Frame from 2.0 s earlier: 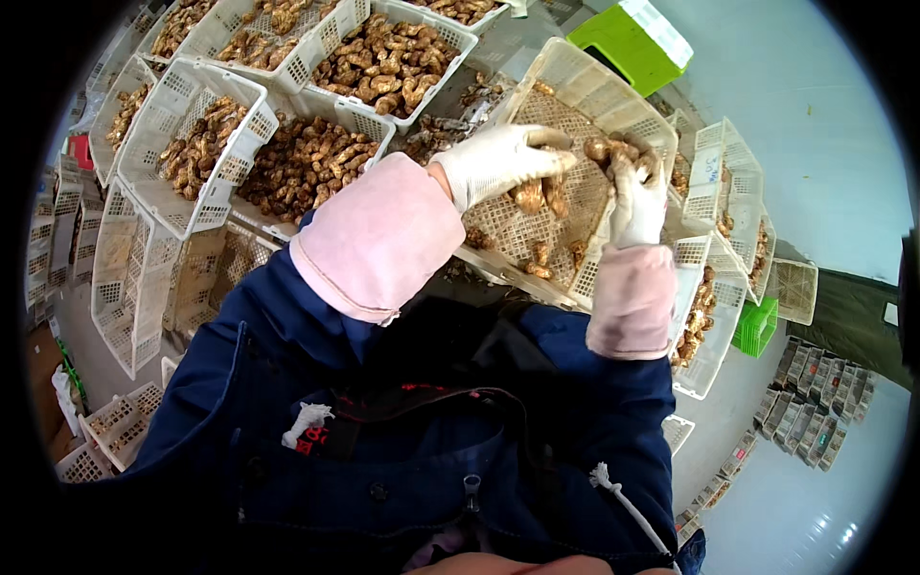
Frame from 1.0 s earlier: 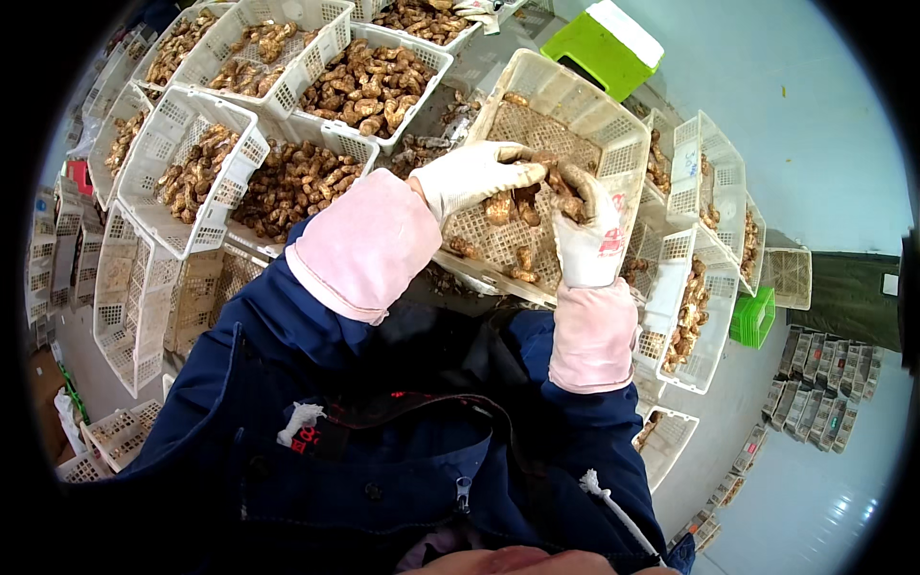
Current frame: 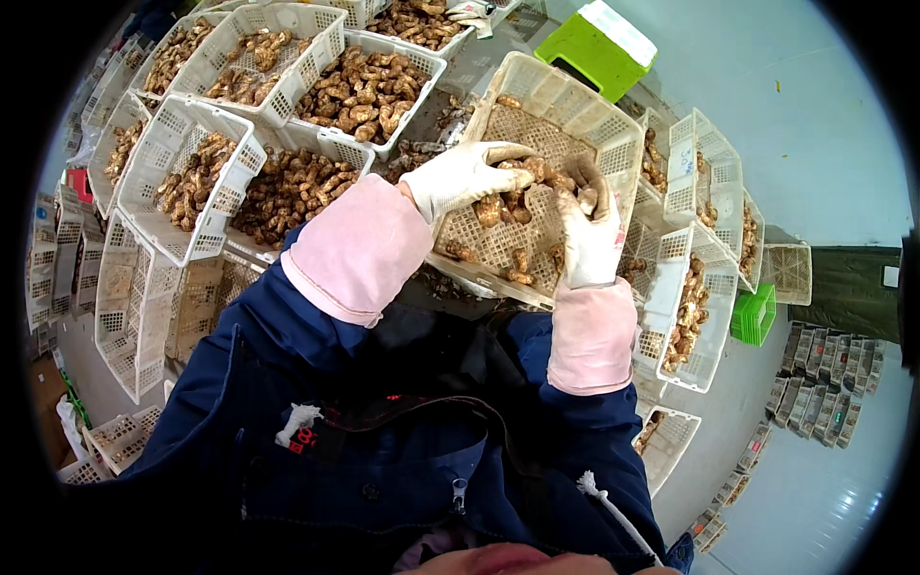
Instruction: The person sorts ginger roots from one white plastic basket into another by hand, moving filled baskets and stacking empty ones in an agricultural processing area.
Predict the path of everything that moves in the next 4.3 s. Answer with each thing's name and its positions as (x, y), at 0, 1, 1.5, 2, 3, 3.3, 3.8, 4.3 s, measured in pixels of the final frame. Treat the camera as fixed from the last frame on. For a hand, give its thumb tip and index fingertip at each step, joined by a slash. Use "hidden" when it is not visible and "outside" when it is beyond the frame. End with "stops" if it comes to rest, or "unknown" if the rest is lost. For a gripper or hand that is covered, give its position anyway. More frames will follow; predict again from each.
brown capped root: (546, 172) (557, 171) (536, 156) (430, 140) hidden hidden hidden hidden
small brown root: (586, 198) (572, 216) (575, 209) (599, 204) hidden hidden hidden hidden
left hand: (530, 181)/(536, 161) (545, 185)/(547, 160) (520, 162)/(522, 134) (437, 124)/(433, 93) (513, 145)/(507, 132) (530, 169)/(520, 149) (507, 151)/(490, 120) (471, 98)/(468, 81)
right hand: (559, 195)/(579, 163) (574, 187)/(576, 169) (580, 182)/(581, 161) (599, 188)/(602, 175) (551, 241)/(562, 231) (565, 215)/(577, 201) (606, 237)/(633, 249) (614, 210)/(630, 214)

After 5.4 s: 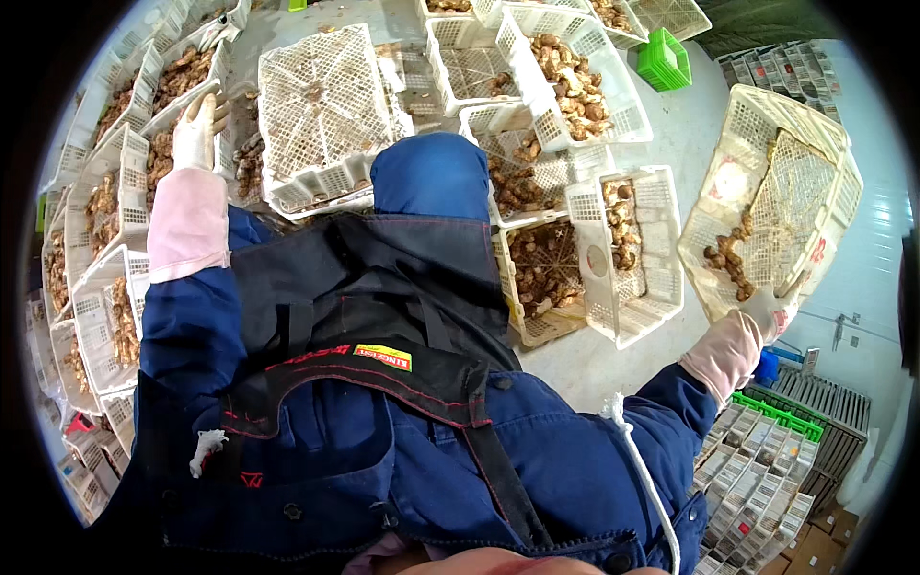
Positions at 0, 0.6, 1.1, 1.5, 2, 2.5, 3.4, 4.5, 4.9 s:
stained beige plastic basket: (773, 201) (756, 212) (763, 185) (643, 13) (301, 54) (308, 85) (301, 124) (320, 88) (319, 88)
left hand: (210, 95)/(214, 89) (226, 101)/(231, 95) (233, 106)/(244, 96) (269, 103)/(277, 89) (212, 108)/(222, 100) (226, 129)/(232, 126) (226, 166)/(233, 168) (251, 148)/(254, 153) (251, 147)/(256, 152)
right hand: (780, 290)/(796, 278) (774, 291)/(783, 278) (776, 282)/(791, 277) (700, 116)/(713, 111) outside (545, 203)/(544, 198) (527, 227)/(533, 218) (507, 207)/(510, 202) (507, 209)/(510, 204)

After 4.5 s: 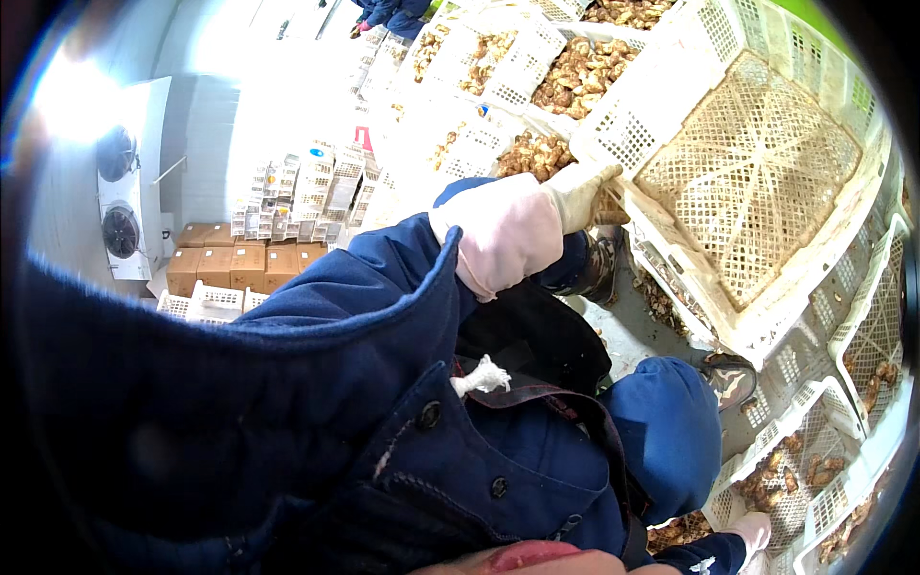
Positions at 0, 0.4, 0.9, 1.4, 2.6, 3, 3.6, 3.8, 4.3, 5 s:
stained beige plastic basket: (740, 172) (738, 173) (738, 173) (729, 161) (687, 171) (699, 180) (709, 204) (711, 211) (705, 224) (706, 225)
left hand: (619, 167)/(626, 170) (617, 167)/(626, 173) (616, 165)/(626, 170) (606, 172)/(629, 181) (549, 179)/(592, 190) (557, 187)/(597, 196) (603, 207)/(633, 213) (607, 201)/(636, 212) (615, 197)/(630, 213) (614, 196)/(627, 210)
right hand: (759, 466)/(769, 464) (757, 467)/(766, 465) (757, 471)/(766, 468) (773, 496)/(788, 475) outside (731, 574)/(743, 572) (719, 523)/(728, 517) (736, 508)/(745, 504) (750, 468)/(758, 466) (769, 450)/(781, 450)

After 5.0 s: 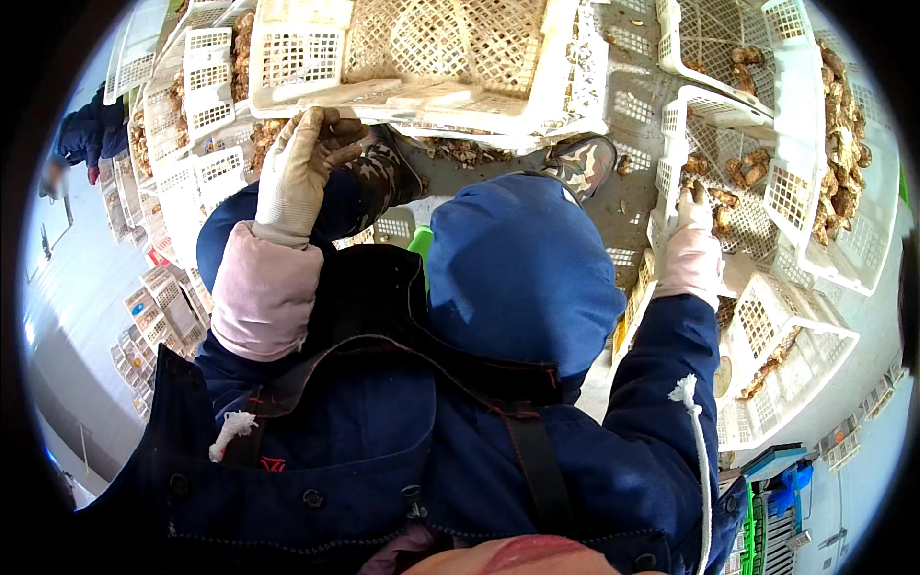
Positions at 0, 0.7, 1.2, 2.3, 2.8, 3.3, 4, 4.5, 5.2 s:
stained beige plastic basket: (420, 55) (419, 47) (437, 23) (266, 39) (181, 59) (103, 241) (198, 316) stops
left hand: (309, 115)/(333, 113) (312, 118)/(338, 116) (324, 100)/(351, 98) (192, 160)/(220, 121) (218, 142)/(238, 127) (159, 292)/(160, 276) (228, 324)/(230, 327) (180, 349)/(179, 336) unknown
right hand: (682, 187)/(693, 180) (684, 199)/(693, 192) (690, 210)/(699, 201) (426, 75)/(424, 42) (354, 102)/(314, 82) (221, 119)/(167, 100) (358, 30)/(341, 7) (310, 62)/(290, 45) (267, 102)/(261, 87)

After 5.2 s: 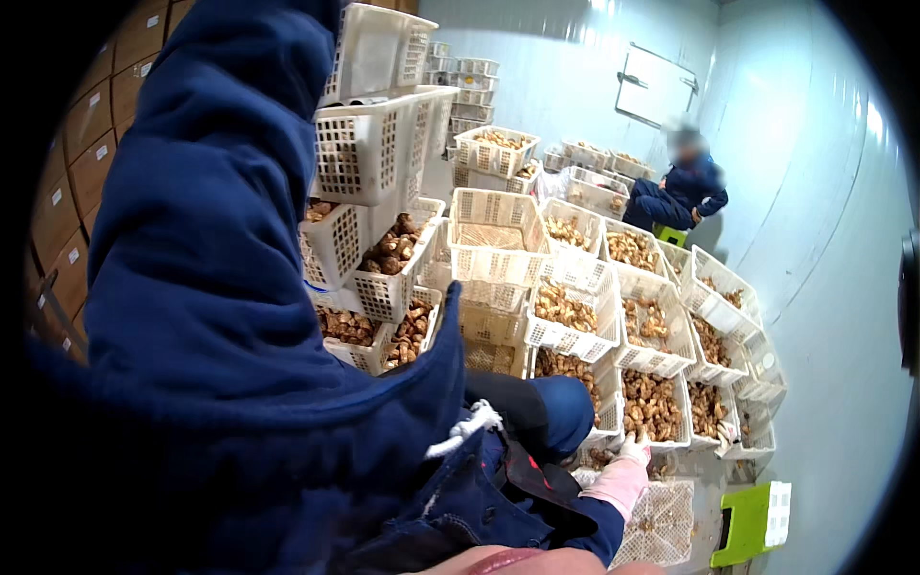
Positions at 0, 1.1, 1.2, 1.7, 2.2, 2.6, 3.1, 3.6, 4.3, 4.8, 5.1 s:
white plastic basket full of brown roots: (377, 50) (311, 131) (331, 126) (391, 70) (391, 70) (501, 46) (711, 453) (633, 526) (645, 523) (653, 525) (653, 525)
left hand: outside (330, 277)/(327, 276) (314, 260)/(311, 260) (272, 210)/(267, 211) (246, 165)/(240, 168) (285, 78)/(283, 74) (721, 285)/(726, 280) (658, 460)/(663, 461) (665, 451)/(663, 449) (661, 421)/(667, 432) (668, 433)/(672, 448)
right hand: (632, 432)/(639, 426) (520, 79)/(540, 71) (482, 43)/(500, 44) outside (443, 32)/(440, 25) (640, 233)/(684, 190) outside outside (629, 574)/outside (583, 523)/(594, 521) (585, 533)/(601, 535)

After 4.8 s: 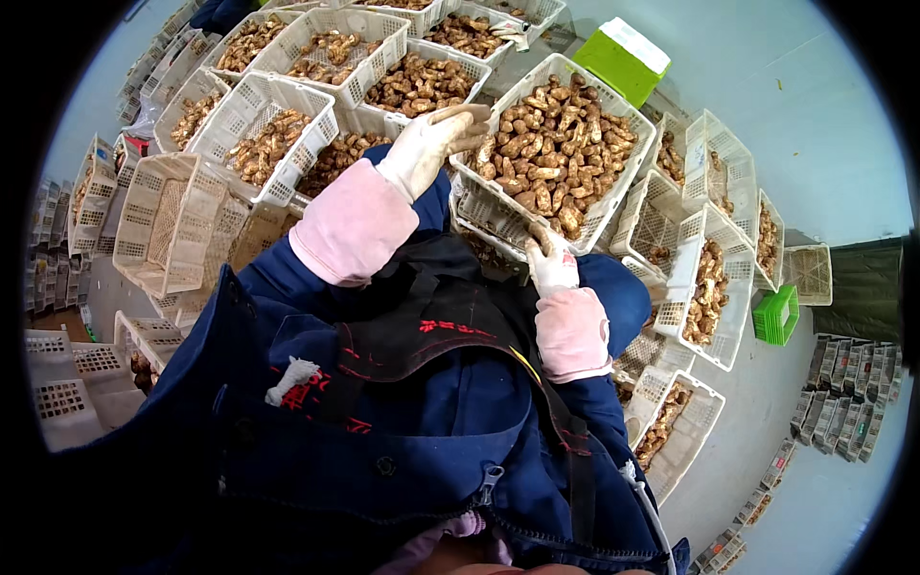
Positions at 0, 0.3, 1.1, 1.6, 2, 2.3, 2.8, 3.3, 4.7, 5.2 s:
left hand: (466, 117)/(481, 112) (477, 106)/(497, 108) (530, 159)/(541, 147) (510, 143)/(530, 144) (516, 144)/(531, 144) (516, 144)/(532, 140) (527, 151)/(538, 148) (516, 142)/(539, 151) (523, 156)/(538, 153) (524, 170)/(539, 157)
right hand: (526, 238)/(529, 224) (536, 235)/(544, 218) (546, 184)/(534, 175) (522, 177)/(512, 175) (519, 188)/(522, 175) (527, 191)/(543, 170) (539, 178)/(515, 178) (541, 181)/(518, 184) (562, 184)/(530, 193) (535, 193)/(534, 187)

